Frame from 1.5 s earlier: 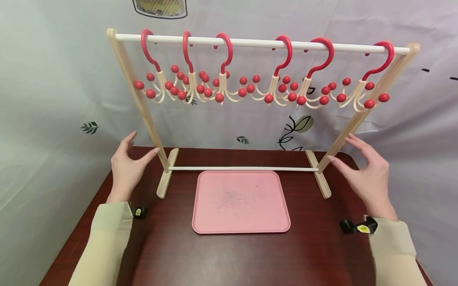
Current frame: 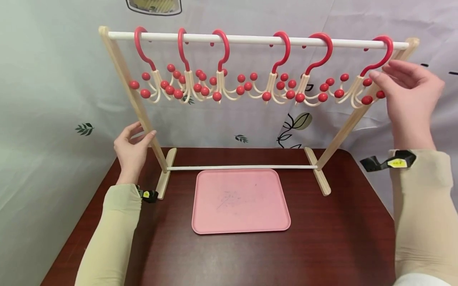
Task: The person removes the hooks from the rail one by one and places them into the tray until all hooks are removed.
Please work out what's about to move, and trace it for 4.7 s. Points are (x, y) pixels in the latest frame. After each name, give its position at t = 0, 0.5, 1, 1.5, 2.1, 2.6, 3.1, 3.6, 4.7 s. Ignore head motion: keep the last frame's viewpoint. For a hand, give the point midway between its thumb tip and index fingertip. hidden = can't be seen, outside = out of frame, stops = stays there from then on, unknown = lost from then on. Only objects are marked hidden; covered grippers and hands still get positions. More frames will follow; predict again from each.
red and cream multi-prong hook: (359, 80) (358, 81) (372, 72) (384, 75) (364, 112) (323, 138) (277, 162) (238, 189) (214, 179)
right hand: (383, 65) (381, 57) (401, 44) (423, 47) (398, 90) (347, 124) (289, 152) (240, 182) (216, 175)

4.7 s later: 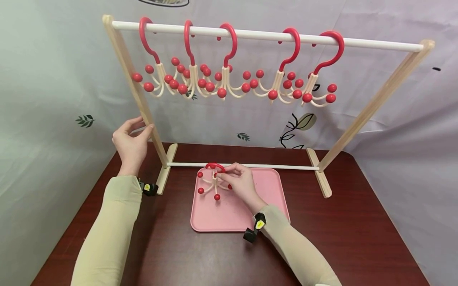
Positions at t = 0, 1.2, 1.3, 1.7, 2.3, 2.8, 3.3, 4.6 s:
right hand: (217, 174) (218, 170) (218, 170) (233, 167) (269, 155) (301, 141) (339, 123) (336, 54)

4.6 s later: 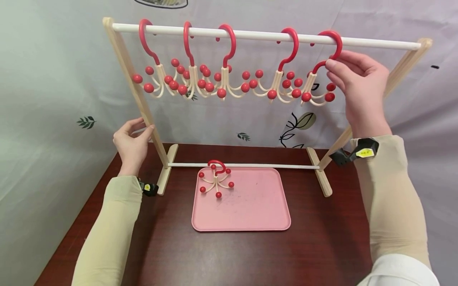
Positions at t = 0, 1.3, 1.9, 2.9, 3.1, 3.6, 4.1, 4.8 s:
red and cream multi-prong hook: (311, 77) (329, 68) (337, 85) (304, 129) (295, 136) (270, 158) (253, 178) (243, 181)
right hand: (334, 54) (357, 42) (368, 62) (323, 116) (311, 126) (278, 150) (256, 170) (246, 175)

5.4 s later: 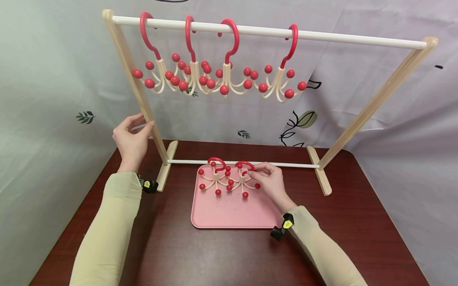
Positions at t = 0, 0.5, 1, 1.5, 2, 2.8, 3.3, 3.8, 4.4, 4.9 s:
red and cream multi-prong hook: (281, 72) (281, 72) (281, 72) (281, 72) (281, 72) (281, 72) (280, 72) (281, 71) (292, 65) (310, 65)
right hand: (247, 171) (253, 170) (271, 161) (288, 137) (305, 112) (302, 49) (290, 46) (292, 47) (307, 38) (330, 38)

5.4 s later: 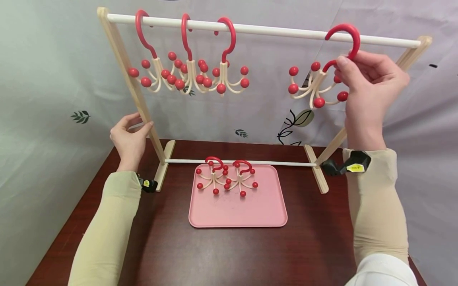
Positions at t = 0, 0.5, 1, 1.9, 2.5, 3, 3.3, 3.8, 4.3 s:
red and cream multi-prong hook: (321, 75) (316, 102) (302, 129) (277, 167) (267, 176) (264, 176) stops
right hand: (347, 51) (341, 81) (319, 115) (284, 159) (271, 168) (268, 168) (270, 169) (272, 166) (283, 147)

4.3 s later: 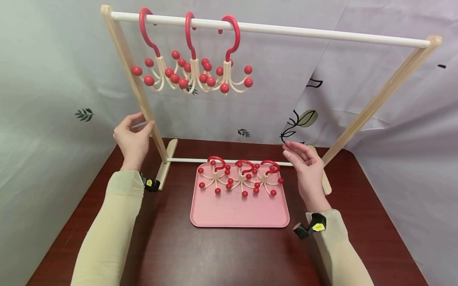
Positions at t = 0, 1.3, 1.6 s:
right hand: (286, 147) (258, 44) (240, 43)

